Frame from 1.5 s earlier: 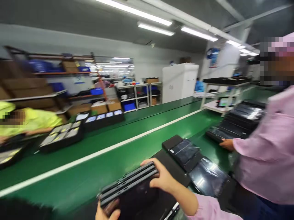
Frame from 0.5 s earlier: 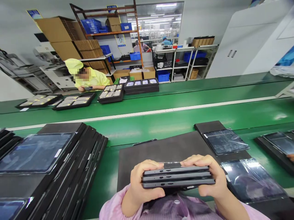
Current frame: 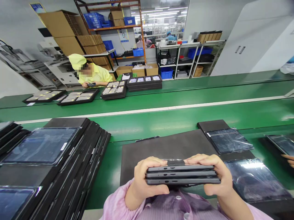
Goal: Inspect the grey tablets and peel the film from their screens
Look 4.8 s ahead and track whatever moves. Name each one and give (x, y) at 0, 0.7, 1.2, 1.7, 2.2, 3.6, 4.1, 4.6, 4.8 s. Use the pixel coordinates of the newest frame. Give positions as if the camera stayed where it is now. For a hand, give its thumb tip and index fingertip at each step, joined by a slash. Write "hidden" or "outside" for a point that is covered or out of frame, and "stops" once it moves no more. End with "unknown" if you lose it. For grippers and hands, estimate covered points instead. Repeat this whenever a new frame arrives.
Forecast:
grey tablet: (181, 169) (176, 159) (177, 160) (162, 141) (180, 157) (166, 150) (165, 149) stops
grey tablet: (182, 175) (176, 165) (178, 166) (161, 147) (177, 157) (162, 151) (162, 150) stops
grey tablet: (183, 182) (177, 171) (179, 172) (162, 154) (172, 158) (159, 151) (159, 150) stops
left hand: (169, 198)/(162, 167) (165, 182)/(159, 157) (164, 182)/(159, 157) (151, 151)/(151, 152) (162, 124)/(161, 121) (153, 127)/(151, 124) (153, 127)/(151, 123) (154, 131)/(152, 123) (154, 130)/(152, 123)
right hand: (210, 196)/(202, 165) (205, 189)/(199, 155) (204, 195)/(200, 154) (177, 163)/(177, 153) (168, 148)/(171, 133) (157, 127)/(154, 125) (157, 127)/(154, 124) (158, 130)/(154, 124) (158, 130)/(154, 124)

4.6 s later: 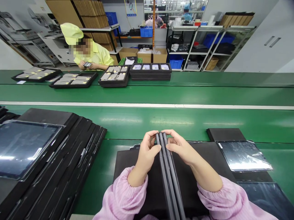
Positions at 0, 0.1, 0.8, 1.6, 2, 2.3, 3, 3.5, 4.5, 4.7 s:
grey tablet: (175, 175) (175, 176) (176, 179) (175, 177) (175, 178) (175, 177) (181, 190) (173, 191) (193, 180) (191, 174)
grey tablet: (170, 175) (171, 176) (172, 179) (171, 177) (171, 178) (171, 177) (176, 190) (169, 191) (187, 179) (185, 173)
grey tablet: (166, 175) (166, 176) (167, 179) (167, 178) (167, 178) (167, 177) (171, 190) (164, 191) (181, 178) (179, 173)
left hand: (161, 146)/(158, 134) (161, 146)/(158, 133) (161, 146)/(159, 132) (162, 153)/(158, 132) (162, 153)/(158, 132) (162, 153)/(157, 132) (165, 150)/(159, 130) unknown
right hand: (166, 148)/(161, 135) (167, 148)/(161, 135) (167, 148)/(162, 134) (166, 152)/(161, 134) (162, 141)/(161, 136) (163, 143)/(160, 135) (166, 149)/(163, 131) (184, 208)/(172, 179) (185, 130)/(170, 121) (182, 126)/(169, 119)

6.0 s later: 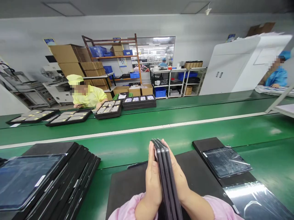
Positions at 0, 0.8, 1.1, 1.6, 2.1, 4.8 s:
grey tablet: (172, 182) (174, 187) (176, 191) (178, 190) (176, 186) (196, 168)
grey tablet: (167, 182) (170, 188) (173, 194) (175, 193) (174, 190) (136, 183)
grey tablet: (162, 182) (165, 188) (168, 194) (171, 193) (170, 191) (138, 188)
left hand: (152, 160)/(151, 144) (153, 152)/(153, 143) (154, 150)/(154, 142) (155, 150)/(158, 145) unknown
right hand: (171, 159)/(164, 143) (168, 152)/(161, 142) (166, 149)/(160, 142) (167, 148)/(162, 145) (169, 168)/(159, 164) (191, 179)/(185, 166)

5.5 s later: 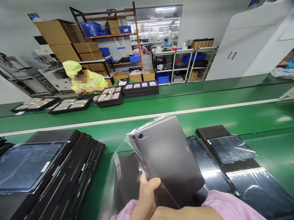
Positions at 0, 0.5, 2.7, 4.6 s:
grey tablet: (209, 171) (209, 171) (209, 171) (198, 168)
grey tablet: (163, 160) (160, 163) hidden (165, 178)
grey tablet: (169, 163) (165, 166) (152, 167) (129, 180)
black foam tray: (129, 180) (129, 180) (129, 180) (165, 179)
left hand: (159, 180)/(154, 168) (157, 185)/(155, 174) (143, 193)/(143, 183) (111, 178)/(109, 174)
right hand: outside (173, 210)/(179, 213) (158, 181)/(154, 184) (206, 153)/(211, 155)

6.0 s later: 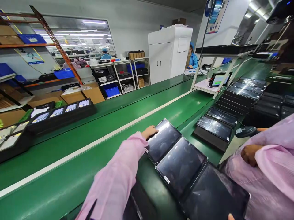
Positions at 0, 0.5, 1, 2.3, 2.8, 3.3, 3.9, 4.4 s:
grey tablet: (215, 197) (201, 195) stops
grey tablet: (181, 166) (176, 165) stops
black foam tray: (181, 171) (167, 182) stops
clear plastic screen film: hidden outside outside outside outside outside outside (118, 217)
left hand: (159, 130)/(156, 129) (146, 146)/(142, 135) outside outside outside outside outside outside/(94, 212)

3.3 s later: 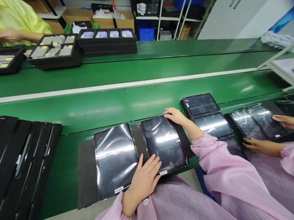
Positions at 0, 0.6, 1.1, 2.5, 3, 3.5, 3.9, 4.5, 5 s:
grey tablet: (117, 160) (117, 160) (117, 160) hidden hidden (125, 153) (142, 175) (145, 170) (144, 185)
grey tablet: (164, 145) (164, 145) (164, 145) hidden hidden (120, 157) (136, 184) (137, 172) (135, 188)
clear plastic screen film: (164, 145) (162, 174) (160, 137) hidden hidden hidden hidden hidden hidden
left hand: (157, 175)/(163, 164) (151, 160)/(152, 156) (142, 144)/(143, 127) unknown
right hand: (165, 113)/(163, 114) (190, 145)/(182, 147) (170, 136)/(171, 139) unknown

